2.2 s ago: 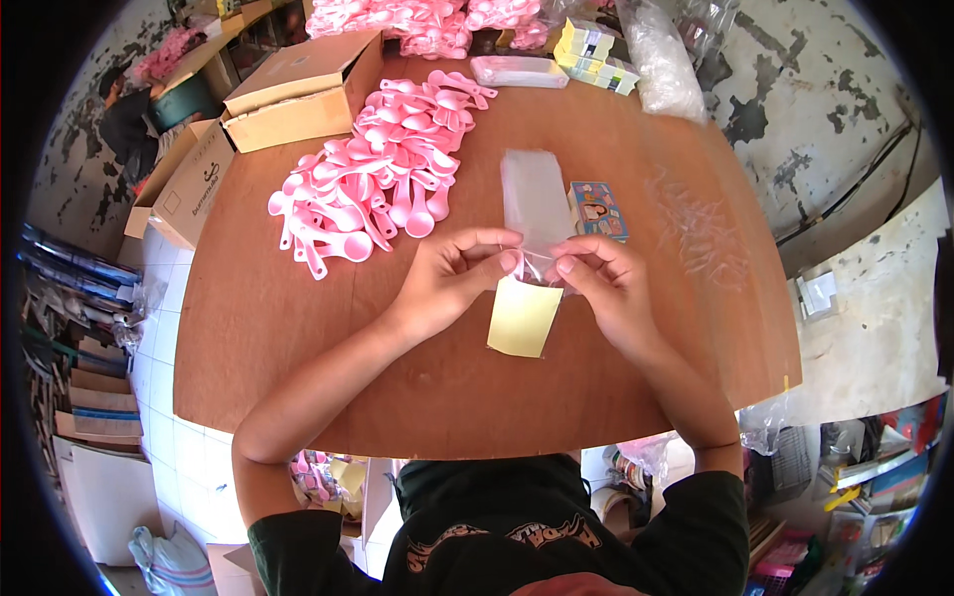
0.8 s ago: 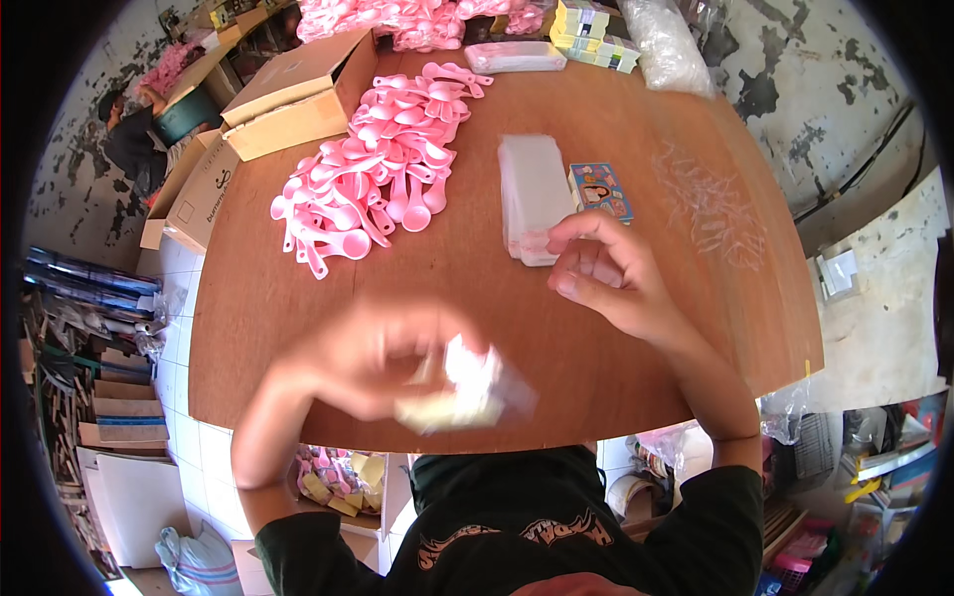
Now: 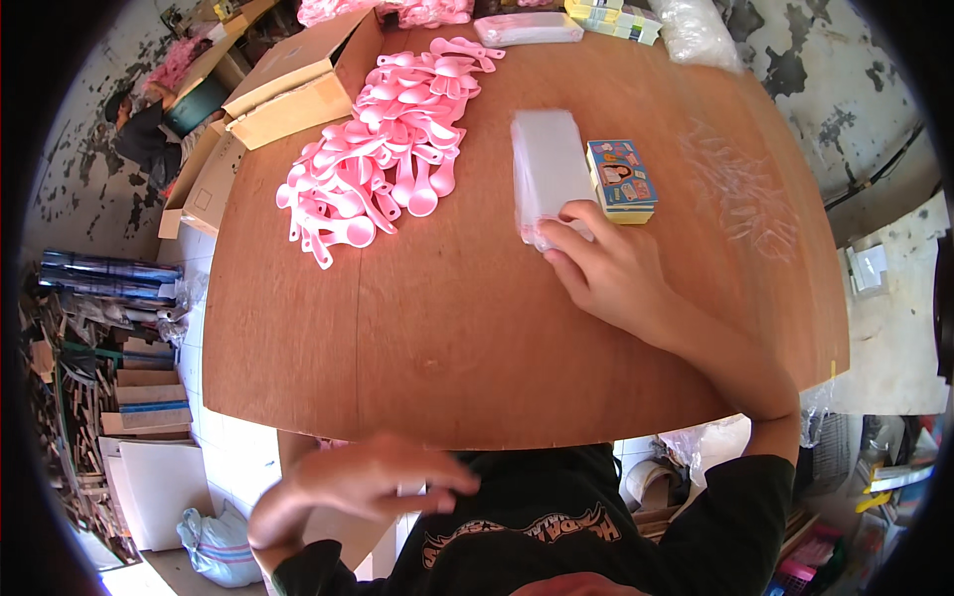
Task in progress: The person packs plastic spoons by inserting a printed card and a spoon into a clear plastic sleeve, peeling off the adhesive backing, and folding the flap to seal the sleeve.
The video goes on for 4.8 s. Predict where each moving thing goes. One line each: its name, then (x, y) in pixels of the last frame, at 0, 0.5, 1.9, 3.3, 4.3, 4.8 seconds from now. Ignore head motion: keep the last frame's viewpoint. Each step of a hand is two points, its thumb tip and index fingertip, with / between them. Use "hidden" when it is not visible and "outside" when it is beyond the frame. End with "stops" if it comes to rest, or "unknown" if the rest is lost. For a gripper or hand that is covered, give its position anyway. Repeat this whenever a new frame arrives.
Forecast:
clear plastic sleeve: (550, 176) (550, 176) (528, 180) (460, 216) (453, 223) (475, 227)
blue printed card with yellow back: (622, 174) (622, 174) (622, 174) (552, 246) (540, 251) (530, 269)
left hand: (447, 509)/(475, 487) (506, 217)/(506, 191) (494, 196)/(492, 184) (482, 208)/(489, 187) (474, 212)/(513, 199) (497, 224)/(533, 216)
right hand: (558, 253)/(556, 235) (539, 247)/(543, 232) (527, 230)/(531, 203) (585, 248)/(582, 245) (573, 258)/(567, 252) (559, 272)/(555, 265)

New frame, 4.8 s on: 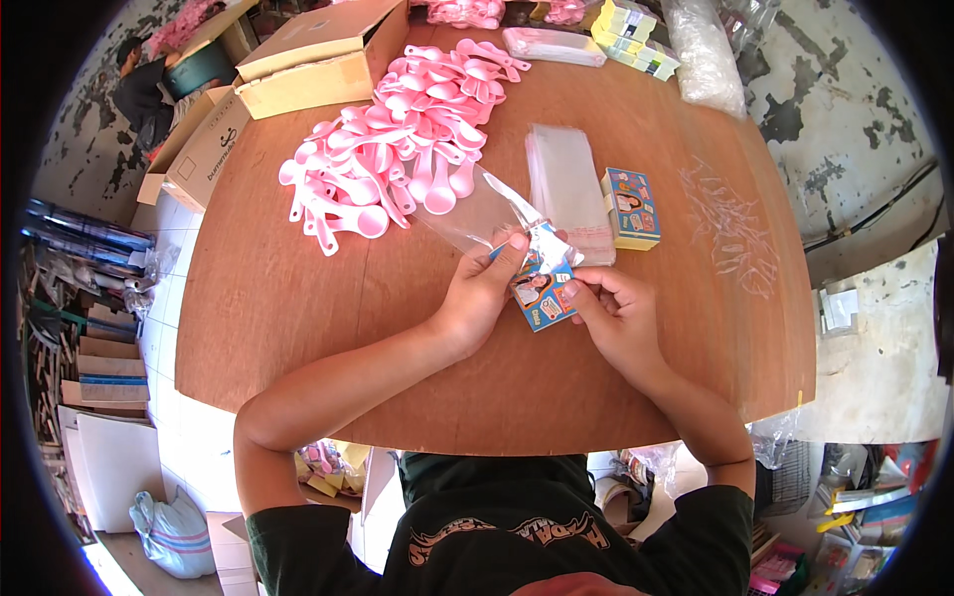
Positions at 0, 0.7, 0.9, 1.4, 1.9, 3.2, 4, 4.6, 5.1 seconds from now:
clear plastic sleeve: (495, 232) (529, 254) (534, 259) (519, 250) (522, 258) (539, 282) (513, 275) stops
blue printed card with yellow back: (543, 280) (525, 253) (531, 256) (527, 256) (521, 260) (526, 262) (502, 249) stops
pink plastic spoon: hidden hidden hidden hidden hidden hidden (474, 128) (659, 217) (613, 298)
left hand: (518, 233)/(549, 229) (543, 262)/(561, 254) (530, 238)/(556, 229) (531, 248)/(568, 244) (546, 268)/(570, 249) (537, 255)/(564, 239) (524, 233)/(543, 244) stops
right hand: (570, 286)/(564, 279) (575, 286)/(583, 253) (579, 285)/(587, 255) (580, 288)/(583, 261) (571, 294)/(571, 265) (561, 291)/(573, 283) (481, 137)/(487, 130) (642, 161)/(645, 175) (610, 313)/(610, 294)

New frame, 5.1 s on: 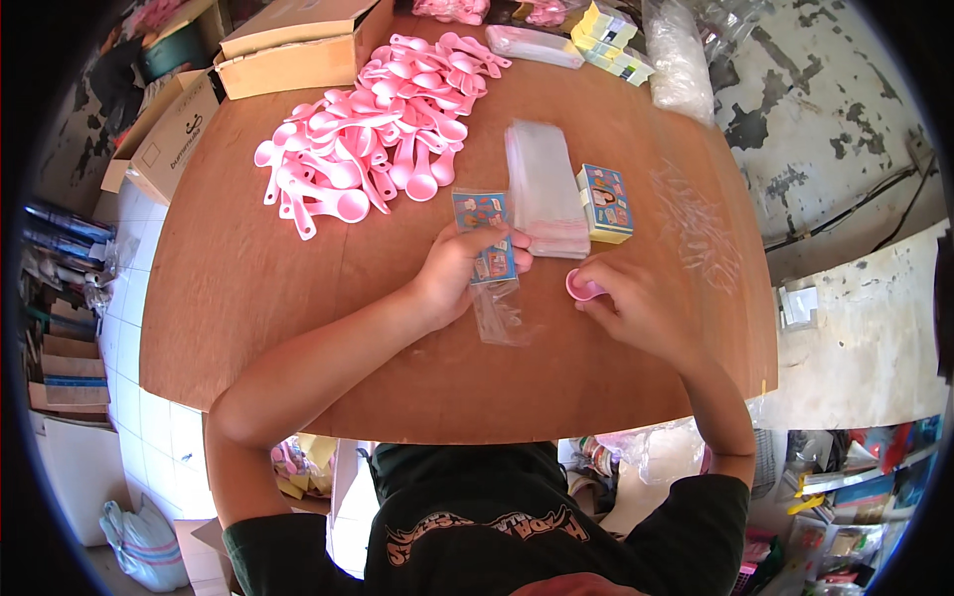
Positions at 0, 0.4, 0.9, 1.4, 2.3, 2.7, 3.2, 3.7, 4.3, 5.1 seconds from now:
clear plastic sleeve: (490, 265) (489, 265) (489, 266) (490, 267) (468, 240) (469, 242) (473, 238) (467, 233) (469, 239) (503, 260)
blue printed card with yellow back: (484, 237) (485, 237) (484, 236) (485, 237) (451, 213) (451, 216) (441, 210) (435, 209) (436, 213) (463, 227)
pink plastic spoon: (590, 288) (586, 292) (589, 294) (588, 306) (623, 272) (546, 329) (607, 259) (553, 321) (544, 303) (517, 271)
left hand: (501, 224)/(521, 236) (501, 225)/(516, 233) (503, 228)/(518, 236) (504, 226)/(515, 233) (462, 178)/(478, 189) (465, 184)/(474, 195) (449, 170)/(455, 185) (443, 168)/(451, 182) (438, 171)/(454, 185) (467, 199)/(504, 224)
right hand: (587, 302)/(588, 283) (584, 307)/(584, 292) (612, 309)/(607, 291) (610, 311)/(617, 300) (607, 318)/(599, 300) (544, 312)/(533, 290) (617, 270)/(592, 270) (588, 357)/(549, 344) (576, 344)/(544, 294) (554, 292)/(534, 254)

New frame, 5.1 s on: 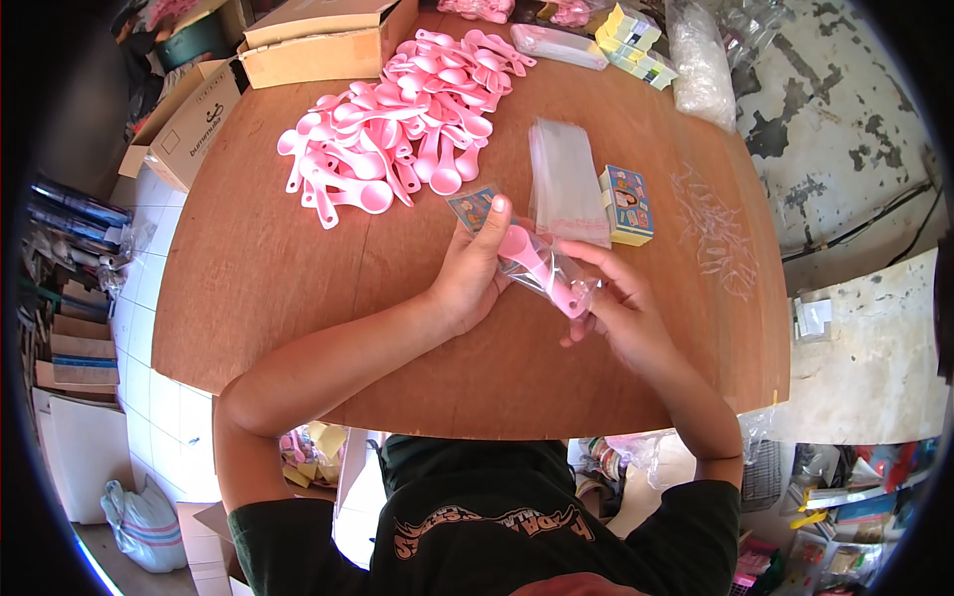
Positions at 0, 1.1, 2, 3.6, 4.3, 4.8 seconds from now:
clear plastic sleeve: (525, 256) (581, 263) (532, 338) (530, 319) (544, 296) (589, 241)
blue printed card with yellow back: (486, 222) (566, 304) (511, 364) (514, 341) (525, 328) (587, 252)
pink plastic spoon: (538, 268) (579, 275) (539, 333) (537, 302) (545, 289) (591, 247)
thin adhesive backing strip: hidden hidden (573, 263) (728, 228) hidden hidden
left hand: (492, 195)/(527, 221) (569, 288)/(569, 207) (552, 286)/(565, 272) (549, 263)/(567, 240) (545, 244)/(551, 255) (559, 270)/(551, 188)
right hand: (575, 291)/(556, 252) (623, 207)/(610, 218) (588, 269)/(597, 262) (734, 223)/(734, 226) (712, 248)/(709, 236) (626, 226)/(629, 226)

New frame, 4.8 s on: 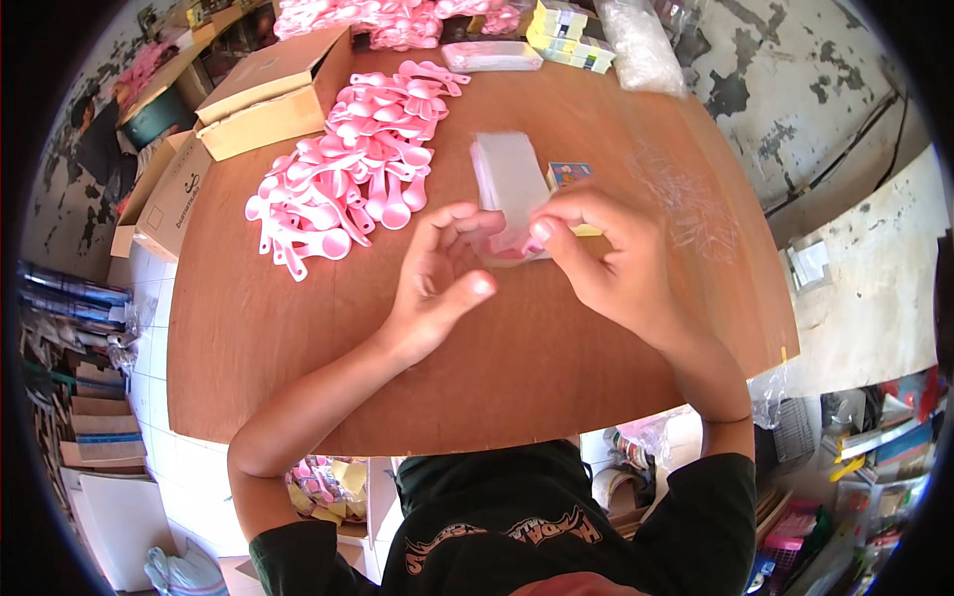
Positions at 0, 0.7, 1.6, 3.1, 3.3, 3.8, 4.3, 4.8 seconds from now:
clear plastic sleeve: (514, 244) (522, 284) (503, 305) (500, 303) (493, 316) (347, 499) hidden hidden
blue printed card with yellow back: (514, 256) (515, 323) (500, 319) (500, 312) (490, 326) (345, 502) hidden hidden
pink plastic spoon: (517, 250) (534, 286) (518, 283) (520, 273) (514, 282) hidden hidden hidden
clear plastic sleeve: (510, 180) (510, 180) (510, 180) (510, 180) (510, 180) (510, 180) (510, 180) (463, 225)
left hand: (491, 280)/(474, 203) (534, 318)/(537, 291) (479, 258)/(490, 248) (494, 279)/(489, 236) (494, 322)/(494, 248) (357, 526)/(352, 503) (477, 423)/(497, 369) (478, 224)/(489, 223)
right hand: (544, 222)/(548, 221) (546, 272)/(534, 266) (552, 263)/(543, 251) (525, 299)/(530, 269) (533, 290)/(533, 252) (533, 277)/(526, 244) (524, 265)/(536, 217) (561, 225)/(578, 186)

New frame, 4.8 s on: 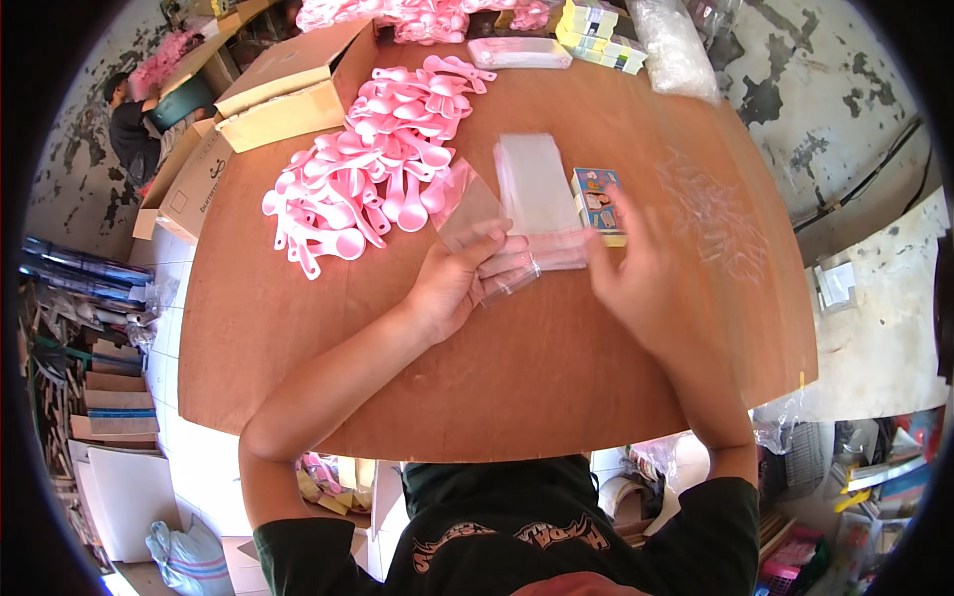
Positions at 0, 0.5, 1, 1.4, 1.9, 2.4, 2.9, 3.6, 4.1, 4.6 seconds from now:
clear plastic sleeve: (483, 231) (474, 246) (464, 229) (477, 237) (488, 254) (486, 255) (502, 268) (485, 258) (497, 261) (512, 281)
blue printed card with yellow back: (602, 201) (594, 205) (532, 273) (519, 289) (494, 260) (497, 262) (502, 266) (501, 270) (512, 274) (509, 278)
left hand: (498, 231)/(511, 230) (493, 232)/(501, 214) (478, 219)/(483, 204) (501, 239)/(507, 215) (505, 250)/(530, 240) (488, 236)/(525, 233) (507, 251)/(543, 248) (535, 284)/(555, 263) (510, 258)/(546, 252) (504, 255)/(536, 238)
right hand: (584, 237)/(605, 196) (620, 220)/(623, 205) (558, 275)/(549, 274) (541, 291)/(533, 291) (541, 293)/(537, 275) (548, 295)/(540, 280) (546, 303)/(536, 287) (542, 295)/(538, 292) (543, 293)/(533, 288) (540, 299)/(528, 293)

